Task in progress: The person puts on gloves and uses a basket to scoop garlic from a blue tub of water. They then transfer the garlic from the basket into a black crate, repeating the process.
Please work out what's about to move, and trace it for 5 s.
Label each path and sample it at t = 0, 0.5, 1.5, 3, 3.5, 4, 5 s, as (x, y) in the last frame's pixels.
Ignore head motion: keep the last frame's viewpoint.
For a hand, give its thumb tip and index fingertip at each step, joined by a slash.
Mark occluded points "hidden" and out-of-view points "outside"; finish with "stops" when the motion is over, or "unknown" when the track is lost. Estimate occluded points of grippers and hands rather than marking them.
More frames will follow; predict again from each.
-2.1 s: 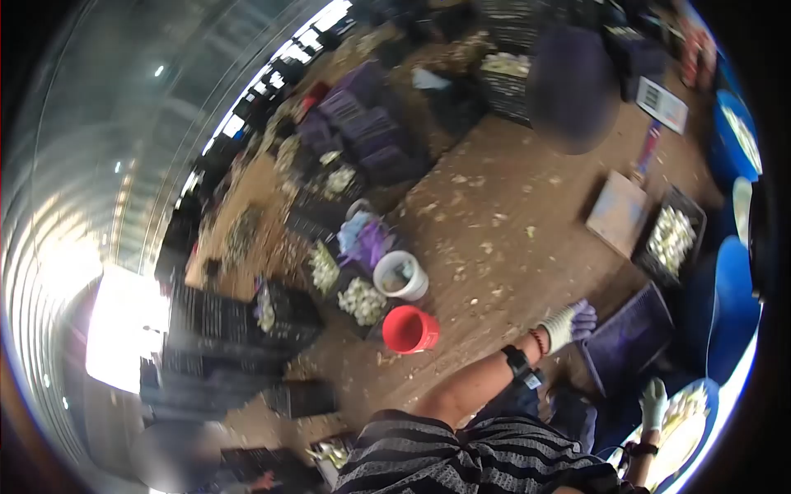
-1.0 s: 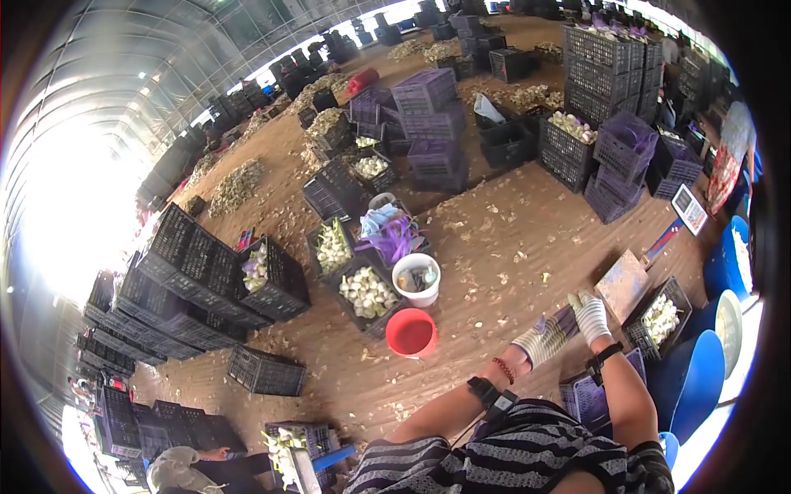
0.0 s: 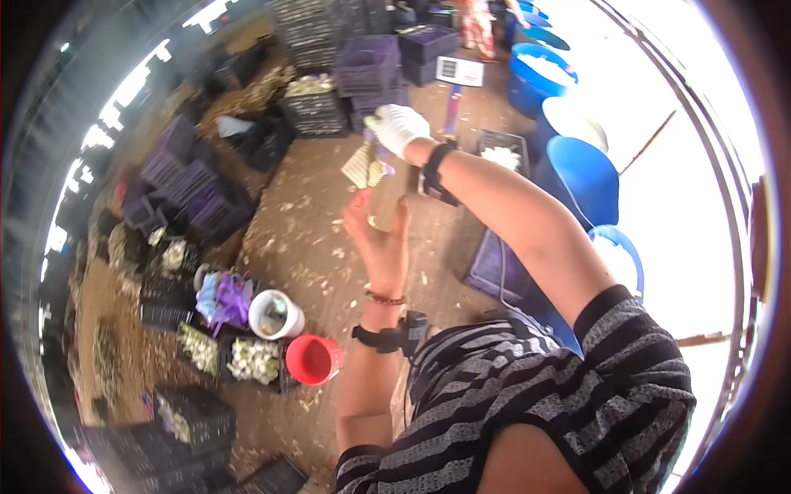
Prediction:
left hand: (403, 205)/(371, 194) (489, 189)/(459, 165) (509, 208)/(503, 188) (575, 181)/(560, 179) (522, 168)/(502, 146) (560, 234)/(547, 177) (556, 230)/(548, 200)
right hand: (368, 122)/(379, 126) (409, 103)/(419, 109) (434, 115)/(437, 117) (501, 121)/(504, 123) (506, 72)/(504, 79) (534, 67)/(531, 83) (478, 115)/(479, 106)

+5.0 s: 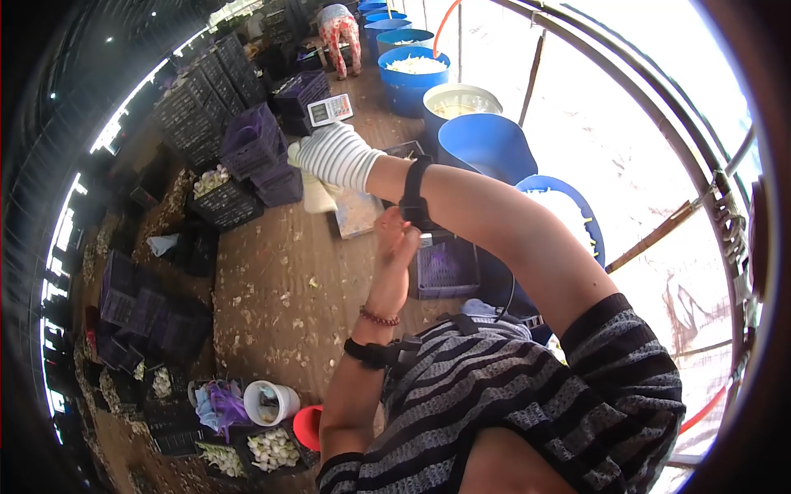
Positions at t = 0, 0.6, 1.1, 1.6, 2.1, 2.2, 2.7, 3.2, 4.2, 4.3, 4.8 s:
left hand: (417, 230)/(405, 205) (398, 181)/(389, 180) (455, 171)/(452, 179) (462, 165)/(449, 167) (379, 246)/(378, 232) (393, 240)/(398, 222) (433, 235)/(429, 215) (456, 204)/(446, 197) (438, 186)/(452, 173) (435, 186)/(444, 176) (425, 203)/(429, 202)
right hand: (311, 163)/(309, 155) (344, 186)/(349, 185) (409, 177)/(414, 177) (417, 170)/(423, 169) (422, 151)/(416, 163) (428, 170)/(426, 179) (450, 188)/(449, 198) (471, 196)/(473, 211) (444, 192)/(449, 196) (429, 193)/(434, 196) (421, 194)/(420, 192)

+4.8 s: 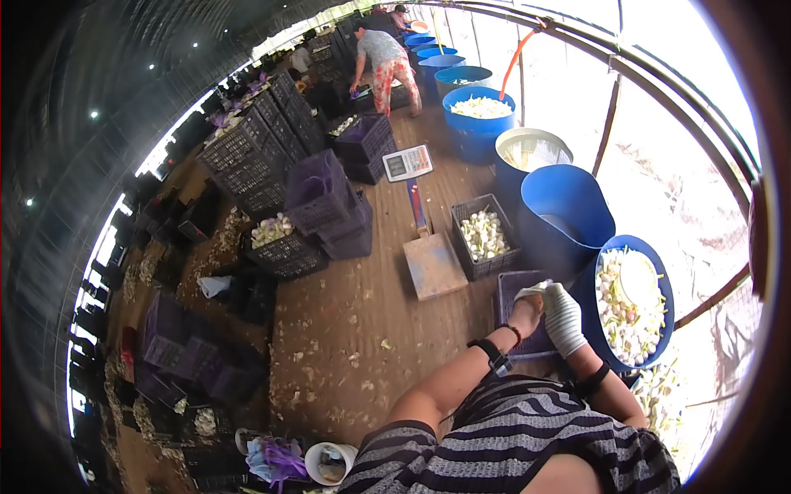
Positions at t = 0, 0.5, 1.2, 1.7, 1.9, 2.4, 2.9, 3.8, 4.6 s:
left hand: (543, 296)/(545, 294) (564, 285)/(567, 278) (627, 252)/(627, 248) (635, 246)/(633, 234) (629, 248)/(632, 239) (602, 252)/(614, 243) (615, 258)/(621, 245) (588, 278)/(587, 269) (569, 298)/(576, 290)
right hand: (549, 295)/(548, 293) (573, 285)/(574, 281) (641, 273)/(640, 269) (640, 277)/(639, 265) (637, 287)/(638, 279) (612, 288)/(612, 280) (608, 296)/(612, 290) (593, 254)/(590, 256) (573, 248)/(571, 250)

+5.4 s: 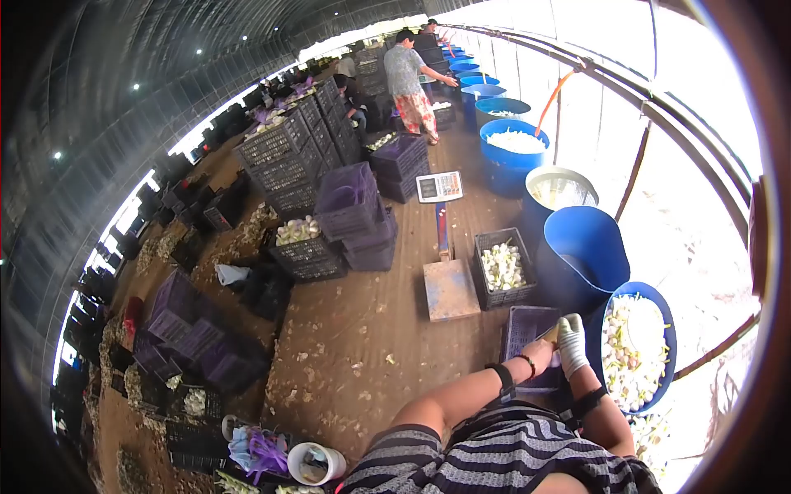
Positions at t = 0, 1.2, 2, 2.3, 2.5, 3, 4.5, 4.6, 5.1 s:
cream plastic colander basket: (645, 325) (645, 325) (645, 325) (645, 325) (645, 325) (645, 325) (645, 325) (645, 325) (636, 340)
left hand: (553, 341)/(559, 334) (503, 305)/(524, 318) (514, 329)/(504, 328) (507, 351)/(506, 347) (514, 344)/(515, 334) (504, 294)/(511, 304) (560, 355)/(560, 331) (574, 354)/(563, 347) (540, 381)/(539, 387)
right hand: (562, 321)/(560, 321) (513, 340)/(513, 337) (505, 335)/(507, 329) (508, 345)/(510, 345) (515, 329)/(516, 330) (500, 329)/(505, 325) (537, 351)/(539, 338) (553, 355)/(552, 344) (643, 352)/(639, 351)

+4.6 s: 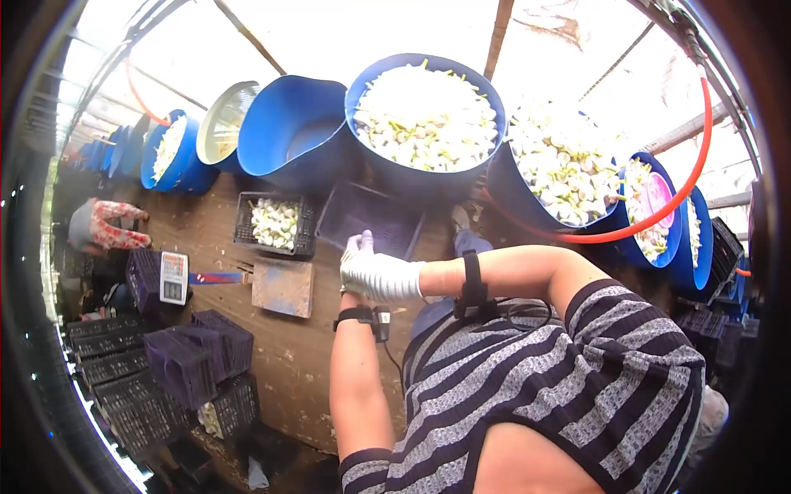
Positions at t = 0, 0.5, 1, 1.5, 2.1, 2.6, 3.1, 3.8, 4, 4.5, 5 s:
cream plastic colander basket: (418, 98) (406, 105) (474, 108) (435, 132) (450, 85) (459, 94) (463, 133) (505, 116) (485, 163) (465, 180) (467, 177)
left hand: (376, 234)/(364, 237) (396, 276)/(404, 277) (372, 160)/(352, 142) (393, 148)/(372, 126) (398, 112)/(366, 93) (415, 133)/(403, 124) (440, 208)/(422, 192) (456, 181)/(461, 196) (480, 200)/(486, 204) (461, 201)/(445, 213) (465, 203)/(446, 214)
right hand: (354, 298)/(343, 284) (432, 118)/(427, 122) (488, 98)/(491, 96) (457, 158)/(446, 126) (478, 106)/(463, 75) (470, 114)/(464, 84) (485, 155)/(465, 126) (517, 164)/(532, 122) (517, 205)/(548, 175) (605, 205)/(614, 185) (615, 206)/(624, 183)

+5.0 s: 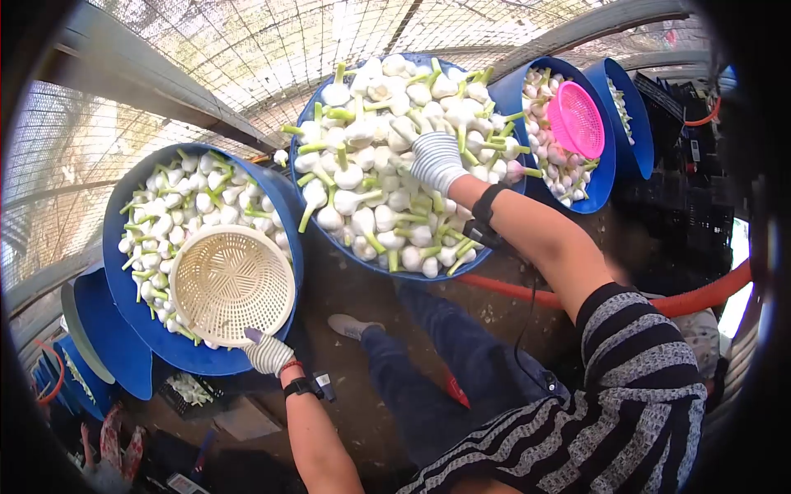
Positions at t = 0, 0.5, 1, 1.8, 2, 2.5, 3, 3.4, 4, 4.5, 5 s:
right hand: (403, 161)/(396, 125) (412, 135)/(415, 109) (362, 123)/(376, 93) (383, 95)/(386, 74) (370, 99)/(376, 73) (374, 112)/(374, 95) (390, 171)/(379, 142) (366, 247)/(368, 208) (451, 201)/(453, 191) (407, 177)/(406, 166) (428, 203)/(427, 199)

